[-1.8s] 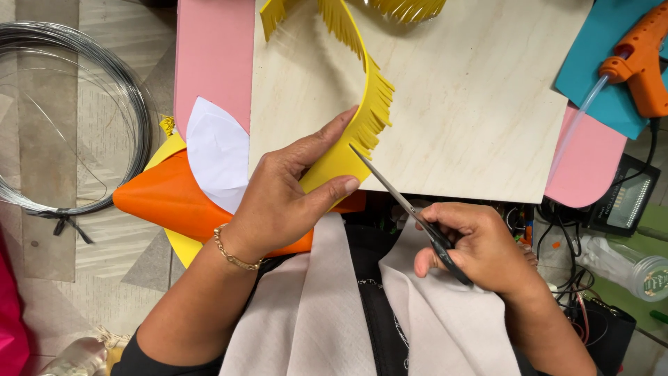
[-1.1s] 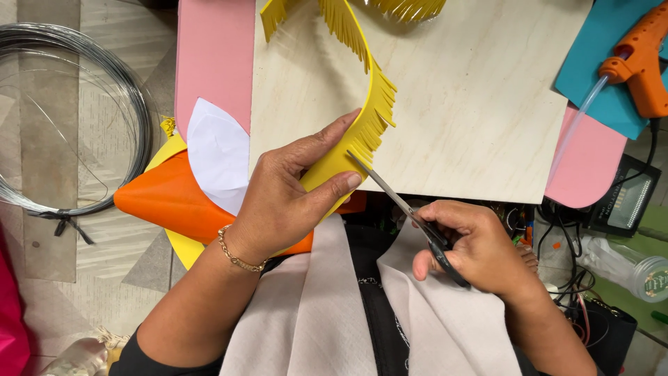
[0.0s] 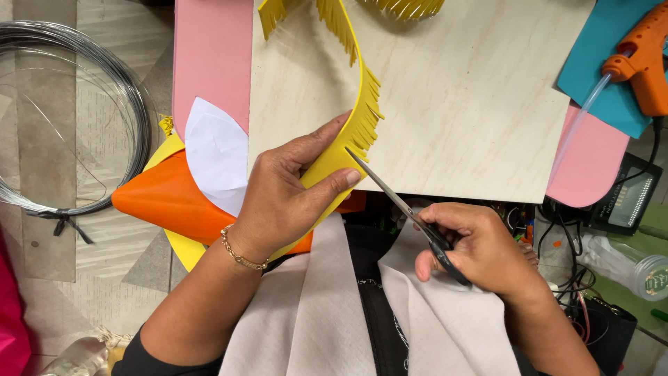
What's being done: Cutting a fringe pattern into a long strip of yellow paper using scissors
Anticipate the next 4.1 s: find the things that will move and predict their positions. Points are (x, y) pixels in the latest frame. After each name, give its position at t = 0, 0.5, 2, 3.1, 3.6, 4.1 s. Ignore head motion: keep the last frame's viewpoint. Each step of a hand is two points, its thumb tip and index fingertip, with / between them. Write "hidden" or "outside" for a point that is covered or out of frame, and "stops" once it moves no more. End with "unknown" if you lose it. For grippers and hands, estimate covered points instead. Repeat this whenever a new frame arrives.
left hand: (357, 174)/(351, 118) (351, 164)/(337, 104) (358, 179)/(355, 115) (355, 166)/(349, 106) (361, 172)/(355, 112) (356, 166)/(339, 101)
right hand: (407, 267)/(416, 239) (415, 280)/(424, 227) (411, 266)/(428, 234) (416, 276)/(422, 228) (412, 281)/(423, 226) (421, 276)/(425, 230)

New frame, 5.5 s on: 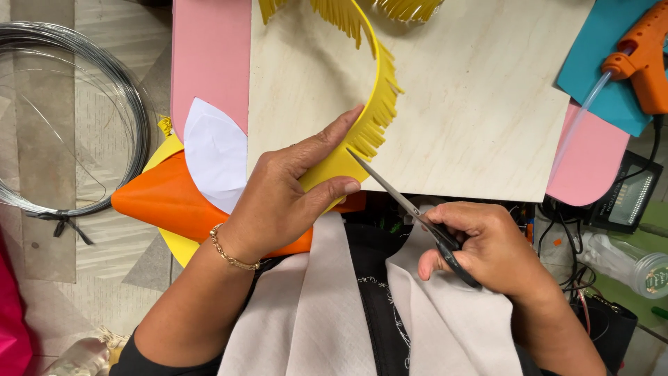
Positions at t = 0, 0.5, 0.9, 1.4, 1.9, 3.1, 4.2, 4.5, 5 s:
long yellow fringed paper strip: (356, 138) (347, 130) (351, 137) (352, 142) (342, 135) (343, 138) (340, 137) (350, 137) (350, 139)
right hand: (410, 268)/(428, 239) (413, 278)/(421, 226) (408, 266)/(426, 234) (408, 272)/(418, 237) (419, 277)/(422, 235) (412, 283)/(423, 232) (415, 279)/(424, 228) (410, 280)/(420, 233) (408, 275)/(424, 240)

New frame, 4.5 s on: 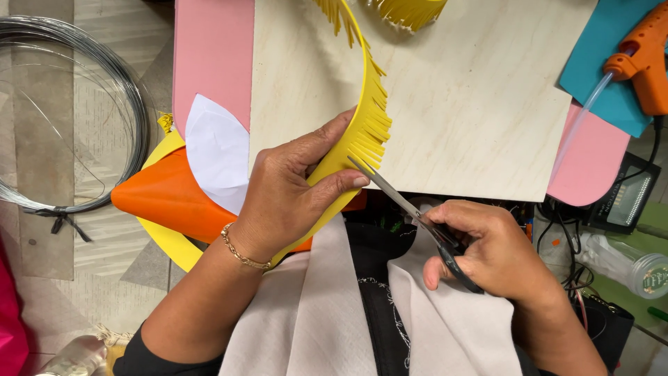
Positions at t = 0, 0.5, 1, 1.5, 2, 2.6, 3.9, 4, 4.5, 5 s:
long yellow fringed paper strip: (354, 136) (354, 137) (349, 134) (347, 130) (355, 137) (333, 129) (346, 135) (326, 128) (342, 129) (345, 131)
left hand: (363, 176)/(356, 111) (362, 179)/(353, 115) (348, 173)/(341, 107) (351, 168)/(339, 98) (357, 177)/(353, 107) (341, 163)/(322, 95) (350, 174)/(342, 112) (336, 158)/(320, 95) (351, 165)/(336, 104) (354, 169)/(342, 105)
right hand: (412, 279)/(422, 233) (410, 274)/(426, 239) (422, 275)/(428, 227) (416, 278)/(432, 221) (411, 272)/(423, 228) (417, 273)/(422, 227) (414, 266)/(423, 236) (412, 272)/(423, 228) (412, 277)/(421, 226) (416, 281)/(421, 229)

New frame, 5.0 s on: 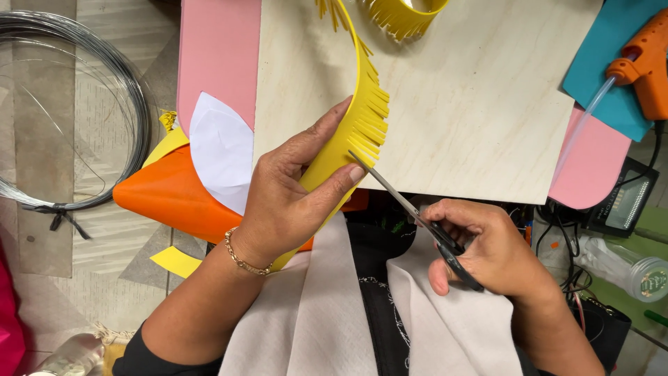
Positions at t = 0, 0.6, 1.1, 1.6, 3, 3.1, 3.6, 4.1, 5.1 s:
long yellow fringed paper strip: (352, 131) (353, 137) (358, 139) (337, 130) (351, 135) (351, 134) (345, 132) (341, 131) (354, 134)
left hand: (360, 168)/(349, 105) (361, 173)/(345, 106) (367, 178)/(349, 109) (351, 164)/(326, 101) (365, 175)/(344, 111) (366, 175)/(346, 111) (352, 171)/(338, 112) (350, 165)/(332, 106) (361, 172)/(346, 115)

